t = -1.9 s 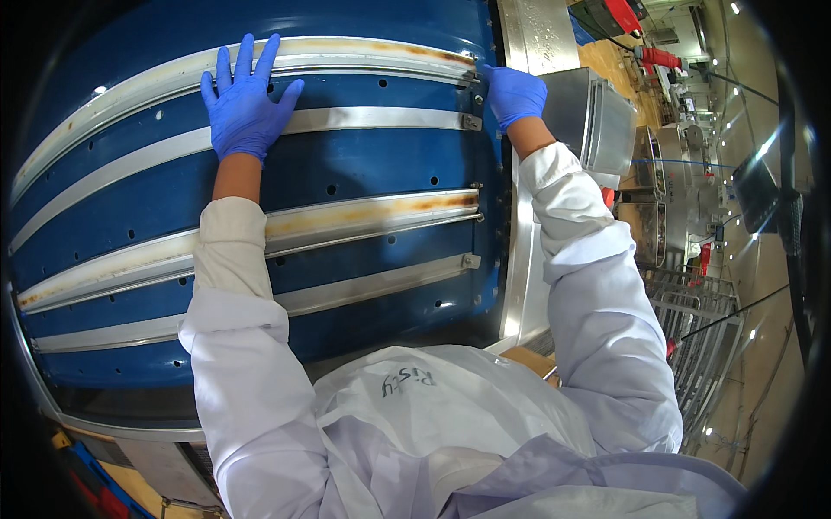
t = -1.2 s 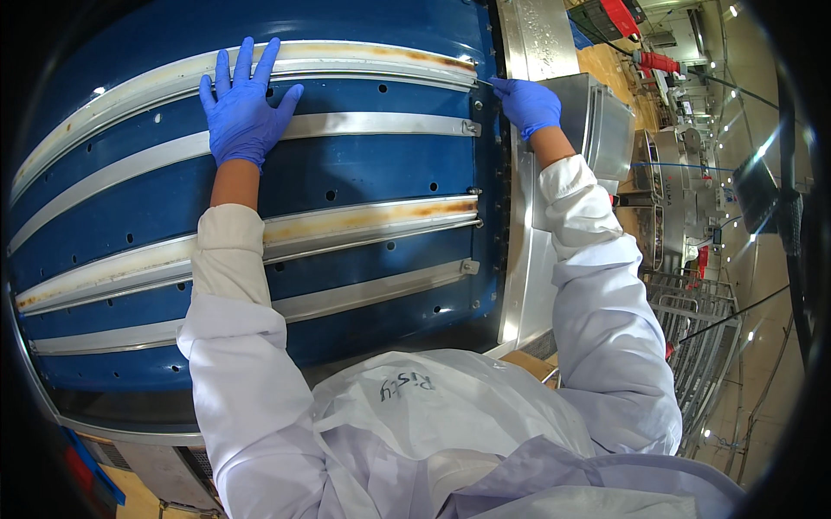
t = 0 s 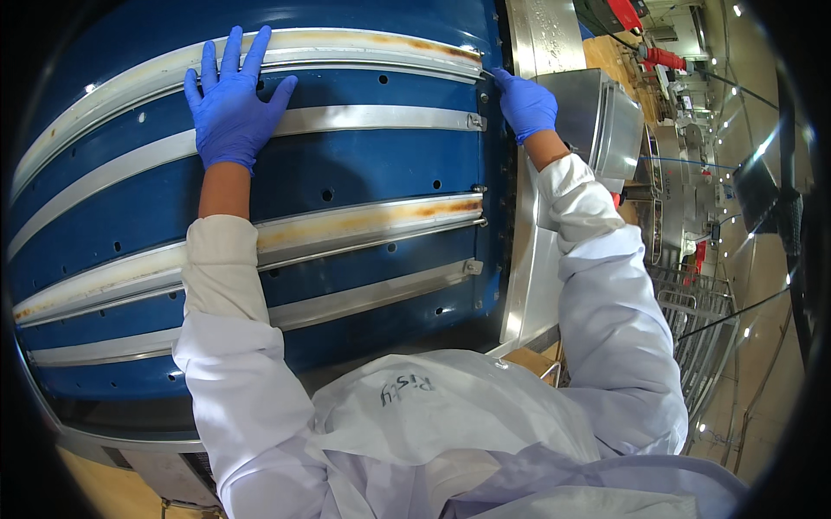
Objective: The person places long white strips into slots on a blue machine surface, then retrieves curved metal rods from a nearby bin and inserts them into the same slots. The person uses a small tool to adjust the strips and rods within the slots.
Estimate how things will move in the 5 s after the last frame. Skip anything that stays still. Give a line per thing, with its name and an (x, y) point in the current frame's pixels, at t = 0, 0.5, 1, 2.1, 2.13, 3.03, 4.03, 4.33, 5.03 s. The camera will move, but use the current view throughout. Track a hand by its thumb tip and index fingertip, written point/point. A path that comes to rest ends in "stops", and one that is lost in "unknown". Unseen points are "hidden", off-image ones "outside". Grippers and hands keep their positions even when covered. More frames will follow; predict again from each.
small metal scissors: (490, 73) (490, 72) (495, 80) (378, 58) (375, 57) (363, 44) (374, 44) (337, 40) (391, 41)
right hand: (506, 87)/(493, 72) (505, 74)/(499, 67) (498, 97)/(497, 89) (518, 257)/(513, 244) (518, 256)/(514, 244) (516, 251)/(513, 239) (513, 250)/(508, 238) stops

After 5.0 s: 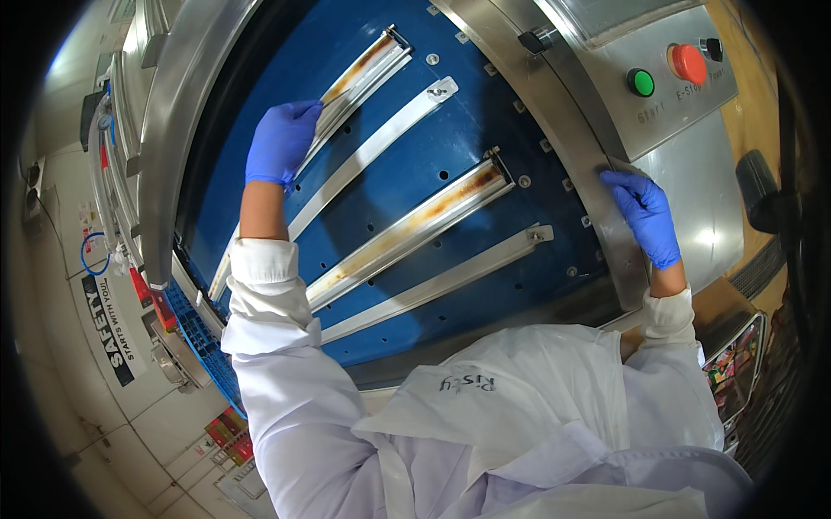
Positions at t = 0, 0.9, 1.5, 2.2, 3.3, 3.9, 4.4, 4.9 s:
small metal scissors: (330, 100) (360, 73) (353, 73) (357, 73) (356, 67) (371, 68) (351, 213) (345, 315)
left hand: (318, 107)/(315, 107) (344, 78)/(339, 79) (340, 74)/(334, 76) (345, 78)/(340, 80) (344, 73)/(340, 72) (359, 75)/(351, 74) (275, 180)/(269, 187) (343, 328)/(339, 317)
right hand: (614, 191)/(605, 177) (613, 194)/(606, 178) (615, 200)/(607, 180) (615, 192)/(607, 174) (619, 198)/(610, 179) (621, 200)/(612, 180) (610, 199)/(606, 179) (604, 121)/(635, 58)

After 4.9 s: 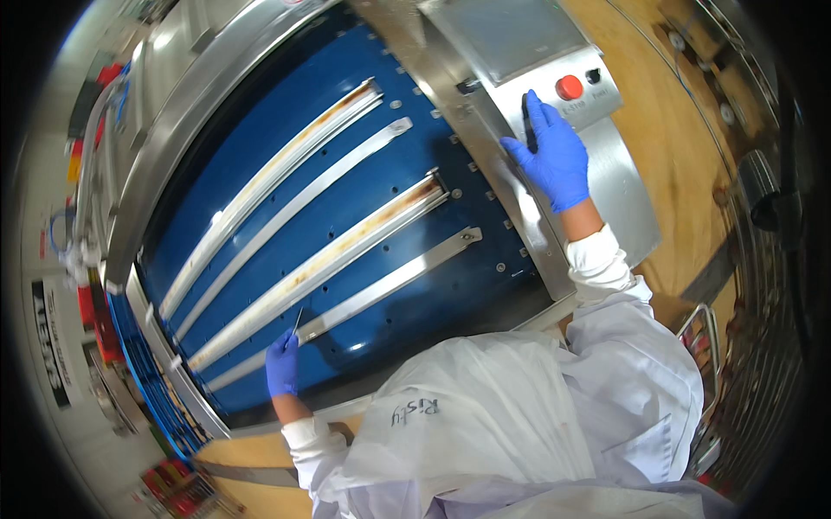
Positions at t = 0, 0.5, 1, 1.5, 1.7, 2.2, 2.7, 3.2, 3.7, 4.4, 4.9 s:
small metal scissors: (297, 320) (373, 351) (482, 312) (536, 168) (593, 184) (602, 186) (598, 181) (598, 181) hidden hidden hidden
left hand: (294, 335)/(290, 327) (373, 359)/(372, 347) (476, 312)/(478, 294) (549, 217)/(550, 191) (571, 210)/(572, 183) (593, 199)/(586, 176) (674, 159)/(672, 136) (666, 45)/(664, 36) (640, 26)/(637, 20) outside (547, 5)/(545, 11)
right hand: (511, 139)/(534, 95) (531, 203)/(528, 181) (639, 292)/(642, 274) (671, 230)/(669, 214) (692, 236)/(690, 222) (716, 207)/(713, 194) (698, 150)/(693, 144) (700, 148)/(700, 151) (669, 41)/(667, 41) outside outside

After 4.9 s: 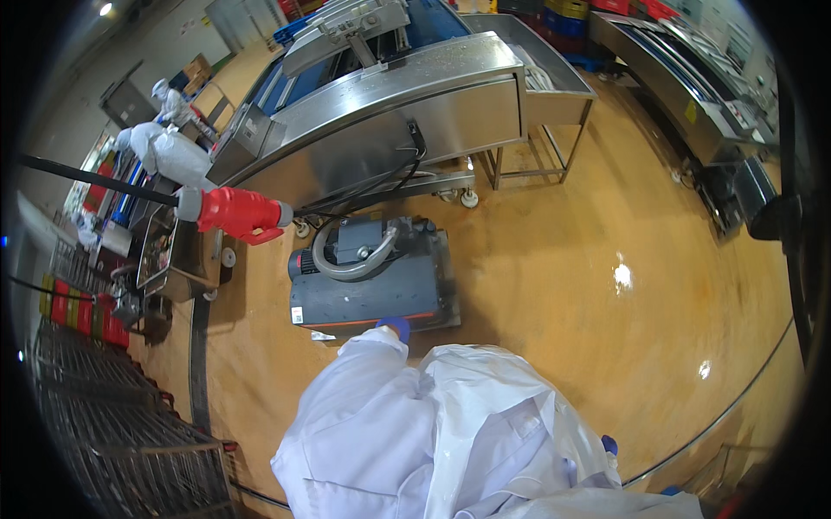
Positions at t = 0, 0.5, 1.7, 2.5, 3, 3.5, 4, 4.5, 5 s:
stained white rubber strip: hidden hidden (527, 83) (527, 83) (523, 66) (549, 27) (544, 35) (540, 33) (551, 37)
stained white rubber strip: hidden hidden (519, 65) (519, 65) (519, 65) (519, 65) (518, 67) (556, 82) (556, 63)
left hand: (400, 338)/(398, 335) (518, 247)/(519, 249) (563, 87)/(555, 84) (534, 120)/(525, 121) (538, 70)/(534, 71) (535, 108)/(529, 110) (545, 73)/(545, 78) (527, 96)/(512, 101) (535, 112)/(523, 119)
right hand: (594, 442)/(597, 437) (612, 346)/(609, 349) (668, 200)/(668, 205) (629, 95)/(628, 97) (567, 52)/(563, 59) (559, 18)/(560, 20) (561, 42)/(555, 43) (554, 36)/(553, 36) (585, 2)/(588, 4)

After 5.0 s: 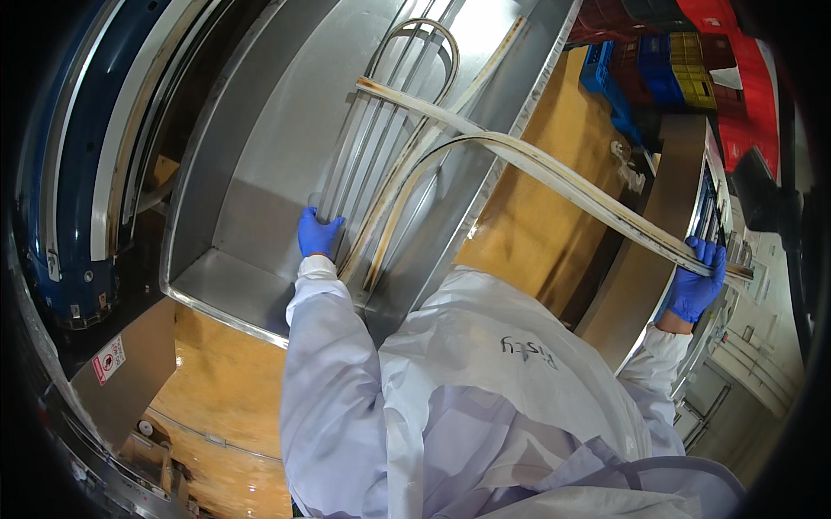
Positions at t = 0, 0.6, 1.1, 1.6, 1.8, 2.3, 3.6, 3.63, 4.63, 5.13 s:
stained white rubber strip: (545, 165) (549, 162) (519, 167) (595, 232) (630, 334) (525, 340) outside outside hidden hidden
stained white rubber strip: (519, 157) (528, 163) (559, 198) (575, 236) (549, 220) (479, 220) (211, 493) (207, 493) (111, 465) (74, 441)
pair of long metal bars: (364, 130) (348, 123) (365, 127) (420, 122) (421, 231) (476, 457) (278, 511) (275, 512) (124, 470) (78, 430)
left hand: (341, 217)/(313, 208) (330, 216)/(312, 211) (324, 213)/(328, 213) (374, 245)/(362, 230) (364, 348)/(339, 324) (479, 452)/(464, 445) (331, 503)/(327, 500) (325, 503)/(322, 500) (158, 472)/(155, 468) (101, 435)/(98, 429)
right hand: (723, 252)/(715, 265) (740, 257)/(732, 269) (757, 297)/(747, 307) (753, 367)/(752, 361) (725, 263)/(718, 263) (437, 347)/(439, 346) outside outside unknown

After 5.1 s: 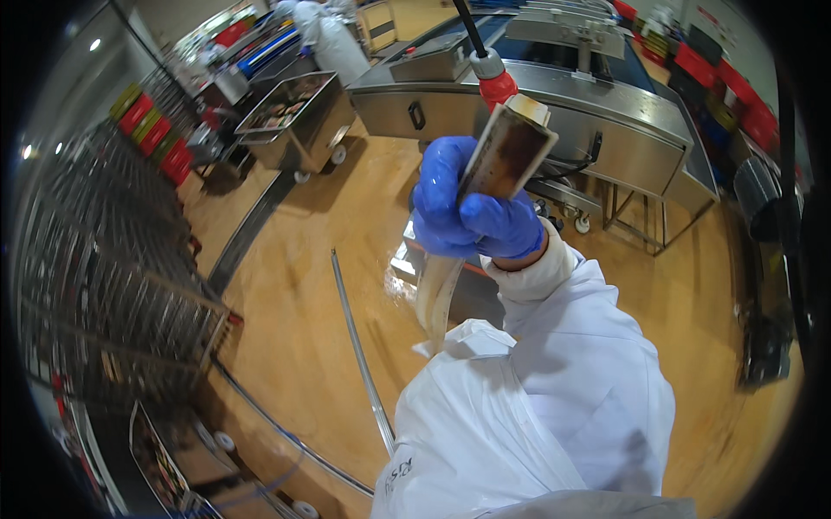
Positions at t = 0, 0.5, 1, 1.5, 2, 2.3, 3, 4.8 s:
stained white rubber strip: (432, 283) (262, 130) (248, 85) (281, 46) (312, 25) (343, 31) (367, 12) (425, 3)
stained white rubber strip: (444, 285) (263, 130) (248, 86) (281, 46) (311, 26) (340, 32) (364, 12) (420, 3)
pair of long metal bars: (358, 350) (290, 228) (270, 148) (292, 83) (333, 48) (371, 29) (447, 18) (471, 8)
left hand: (376, 418)/(366, 411) (297, 330)/(293, 325) (253, 256)/(251, 251) (265, 154)/(265, 151) (302, 92)/(304, 90) (340, 55)/(343, 55) (426, 21)/(427, 22) (418, 10)/(423, 15)
right hand: (468, 211)/(434, 203) (275, 105)/(277, 115) (259, 50)/(261, 54) (293, 20)/(294, 23) outside outside outside unknown

